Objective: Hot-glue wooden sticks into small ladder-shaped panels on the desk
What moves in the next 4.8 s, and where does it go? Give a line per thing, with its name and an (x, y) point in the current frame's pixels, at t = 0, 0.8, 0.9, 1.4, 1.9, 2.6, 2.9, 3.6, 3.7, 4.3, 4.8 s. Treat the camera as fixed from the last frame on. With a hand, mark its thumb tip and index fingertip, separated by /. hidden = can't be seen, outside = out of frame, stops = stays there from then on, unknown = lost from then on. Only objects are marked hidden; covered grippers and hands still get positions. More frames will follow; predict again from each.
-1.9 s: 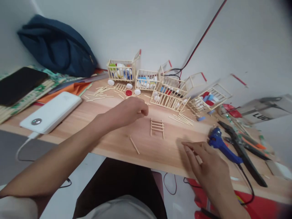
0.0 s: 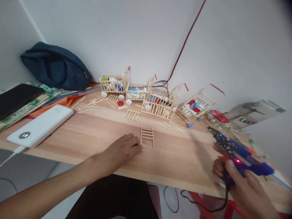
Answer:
left hand: (136, 150)/(142, 152) (145, 166)/(151, 163) (146, 166)/(152, 162) (144, 165)/(151, 160) (144, 164)/(152, 158) stops

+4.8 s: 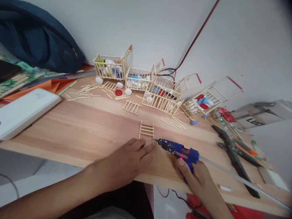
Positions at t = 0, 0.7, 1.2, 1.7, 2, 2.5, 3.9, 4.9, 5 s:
blue hot glue gun: (182, 152) (196, 152) (173, 153) (167, 151) (168, 151) (168, 151) (168, 152) hidden hidden
left hand: (141, 162)/(149, 158) (140, 164)/(147, 163) (131, 157)/(140, 153) (130, 157)/(138, 153) (130, 157)/(139, 152) (131, 157)/(138, 153) (131, 158)/(139, 153) (129, 156)/(138, 153) (129, 156)/(138, 153)
right hand: (178, 159)/(183, 174) (195, 159)/(184, 171) (167, 160)/(169, 174) (162, 157)/(167, 174) (162, 157)/(162, 164) (161, 157)/(160, 161) (162, 158)/(168, 172) unknown

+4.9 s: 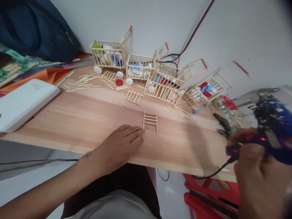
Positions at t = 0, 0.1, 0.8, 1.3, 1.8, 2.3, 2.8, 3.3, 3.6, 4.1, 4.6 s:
blue hot glue gun: hidden hidden (215, 132) (219, 138) stops
single wooden stick: hidden hidden hidden hidden (151, 151) hidden hidden hidden (151, 147) (155, 126) (155, 127)
left hand: (134, 144)/(142, 141) (134, 144)/(142, 141) (137, 140)/(142, 140) (152, 125)/(153, 127) (154, 121)/(153, 124) (146, 157)/(150, 158) (146, 156)/(148, 156) (144, 151)/(148, 153) (152, 149)/(151, 152) (152, 125)/(152, 128) (152, 126)/(150, 130)

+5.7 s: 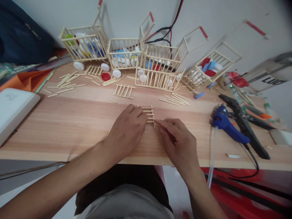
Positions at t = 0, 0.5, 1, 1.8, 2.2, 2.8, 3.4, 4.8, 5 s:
single wooden stick: (150, 122) (150, 122) (145, 123) (142, 123) (142, 123) (143, 123) (145, 123) hidden hidden
left hand: (144, 121)/(145, 127) (144, 120)/(146, 126) (127, 123)/(133, 125) (134, 136)/(139, 130) (134, 135)/(140, 129) (135, 135)/(140, 131) (134, 136)/(139, 130) (139, 136)/(142, 123) (136, 134)/(140, 122)
right hand: (163, 129)/(156, 121) (160, 130)/(153, 122) (160, 130)/(155, 120) (146, 122)/(145, 122) (145, 123)/(144, 123) (146, 122)/(146, 124) (170, 124)/(161, 116) (149, 134)/(147, 121) (145, 131)/(146, 111)

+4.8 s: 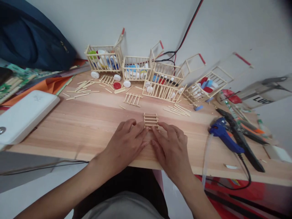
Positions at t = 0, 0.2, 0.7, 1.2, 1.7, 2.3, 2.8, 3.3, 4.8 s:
large trapezoid stick panel: (163, 92) (163, 92) (163, 92) (163, 92) (163, 92) (163, 92) (162, 91) (160, 89) (130, 112)
left hand: (145, 140)/(148, 129) (144, 138)/(148, 128) (136, 135)/(142, 124) (134, 133)/(141, 124) (137, 135)/(145, 121) (132, 89)/(140, 77) unknown
right hand: (155, 139)/(153, 127) (152, 137)/(153, 119) (142, 139)/(147, 118) (141, 139)/(145, 118) (141, 139)/(146, 119) (169, 122)/(167, 109) (175, 101)/(176, 97) (170, 97)/(171, 92) (159, 123)/(151, 119)

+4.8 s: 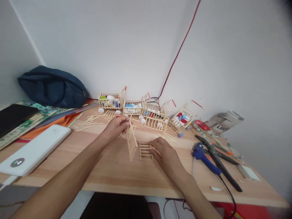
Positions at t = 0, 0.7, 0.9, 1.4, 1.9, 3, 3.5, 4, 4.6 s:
large trapezoid stick panel: (131, 141) (133, 142) (131, 139) (119, 129) (116, 128) stops
small ladder-shaped stick panel: (131, 129) (131, 129) (131, 129) (131, 129) (131, 129) hidden (126, 133) (130, 129) (136, 124)
left hand: (131, 124)/(131, 125) (129, 124)/(131, 126) (128, 122)/(129, 124) (121, 114)/(122, 114) (120, 114)/(122, 115) (119, 115)/(121, 115) (118, 115)/(121, 115) (117, 115)/(120, 115) (117, 117)/(121, 117)
right hand: (153, 149)/(147, 146) (146, 157)/(143, 141) (142, 166)/(142, 145) (142, 168)/(141, 147) (136, 126)/(132, 126) (125, 141)/(123, 128) (128, 138)/(124, 127) (128, 134)/(129, 124) (135, 130)/(135, 116)

